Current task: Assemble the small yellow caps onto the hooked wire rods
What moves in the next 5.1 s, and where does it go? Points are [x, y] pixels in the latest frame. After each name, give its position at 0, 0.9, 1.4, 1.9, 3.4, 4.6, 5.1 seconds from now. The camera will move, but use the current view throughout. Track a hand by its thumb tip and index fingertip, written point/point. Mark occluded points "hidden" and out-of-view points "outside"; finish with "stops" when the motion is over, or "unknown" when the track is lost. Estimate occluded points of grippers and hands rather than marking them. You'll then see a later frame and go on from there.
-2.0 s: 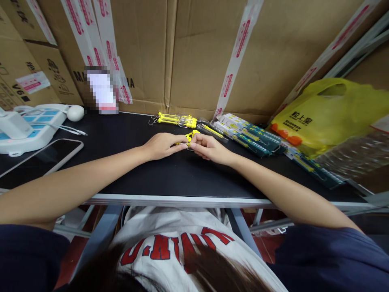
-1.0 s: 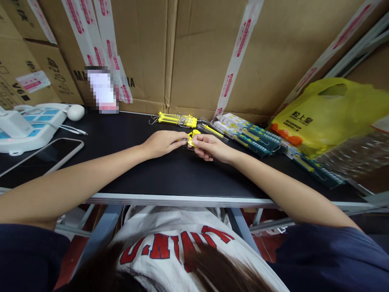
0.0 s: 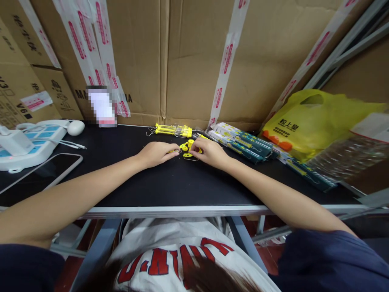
yellow rod with metal tip: hidden [173, 149] [174, 155] [182, 147] [173, 147] [174, 153] [176, 155]
small metal wire hook: [190, 158] hidden hidden hidden [181, 153] [182, 157] [180, 159]
left hand: [177, 153]/[178, 151] [169, 152]/[172, 150] [178, 158]/[180, 155] [175, 141]/[177, 136] [179, 149]/[179, 145] [185, 165]/[176, 156] [183, 165]/[178, 160]
right hand: [189, 152]/[192, 153] [185, 156]/[179, 153] [181, 158]/[183, 158] [188, 147]/[192, 149] [181, 161]/[178, 154] [181, 163]/[185, 163] [187, 152]/[186, 155]

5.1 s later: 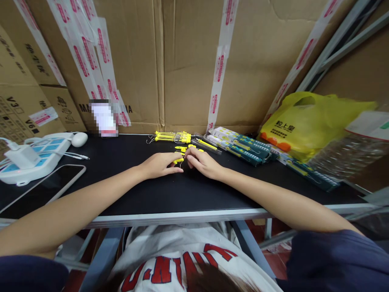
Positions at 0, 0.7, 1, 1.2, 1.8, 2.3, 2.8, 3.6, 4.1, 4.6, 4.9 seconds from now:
small metal wire hook: [180, 165] [182, 170] [182, 169] [183, 169] [183, 169] [183, 167] [185, 171] [185, 172] [184, 170] [183, 166] [182, 165]
left hand: [183, 171]/[178, 166] [184, 178]/[180, 168] [184, 176]/[178, 167] [184, 176]/[179, 166] [184, 175]/[179, 166] [186, 172]/[183, 161] [186, 178]/[181, 165] [187, 179]/[178, 168] [187, 178]/[176, 164] [184, 170]/[176, 159] [185, 171]/[175, 159]

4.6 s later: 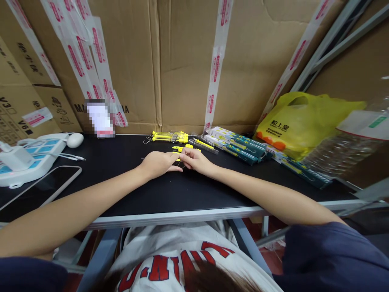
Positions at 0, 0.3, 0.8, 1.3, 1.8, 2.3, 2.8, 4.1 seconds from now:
left hand: [181, 170]/[173, 159] [182, 171]/[172, 159] [182, 171]/[171, 161] [182, 170]/[172, 163] [183, 168]/[172, 162] [184, 169]/[172, 166] [183, 170]/[172, 159] [169, 167]/[177, 161]

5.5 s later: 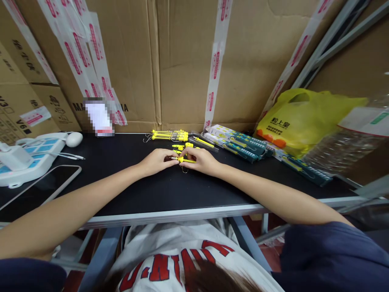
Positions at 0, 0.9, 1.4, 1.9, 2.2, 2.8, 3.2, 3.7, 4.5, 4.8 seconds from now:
yellow rod with metal tip: [187, 161] [170, 145] [176, 152] [191, 129] [198, 141] [203, 149] stops
yellow and clear hooked tube assembly: [170, 136] [170, 136] [170, 136] [170, 136] [170, 136] [170, 136] [170, 136] [172, 137] [177, 150] [174, 154]
left hand: [179, 162]/[179, 162] [163, 134]/[167, 134] [174, 140]/[172, 142] [183, 168]/[188, 161] [183, 176]/[188, 169] [179, 168]/[182, 155] [178, 150]/[181, 141] [169, 140]/[172, 135] [169, 153]/[175, 147] [170, 163]/[178, 149]
right hand: [180, 165]/[181, 158] [186, 161]/[187, 156] [182, 155]/[181, 159] [196, 141]/[198, 144] [203, 145]/[205, 145] [205, 148]/[207, 145] [205, 147]/[206, 145] [202, 146]/[204, 143] [187, 147]/[193, 155] [184, 150]/[190, 158]

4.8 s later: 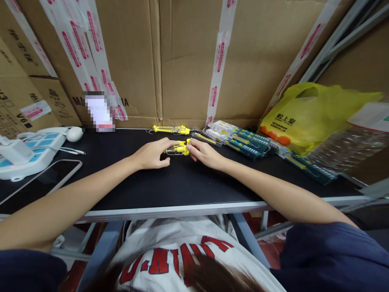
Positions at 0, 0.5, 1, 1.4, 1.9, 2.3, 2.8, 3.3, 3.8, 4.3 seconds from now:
yellow and clear hooked tube assembly: [174, 149] [160, 155] stops
left hand: [170, 159]/[179, 145] [178, 156]/[182, 149] [177, 159]/[181, 150] [179, 158]/[181, 154] stops
right hand: [185, 146]/[191, 154] [182, 150]/[189, 157] [181, 153]/[187, 159] [181, 155]/[188, 160] [182, 159]/[189, 160] [183, 161]/[187, 160] [183, 157]/[188, 161] [183, 162]/[187, 157] [183, 161]/[188, 160] [183, 157]/[187, 159]

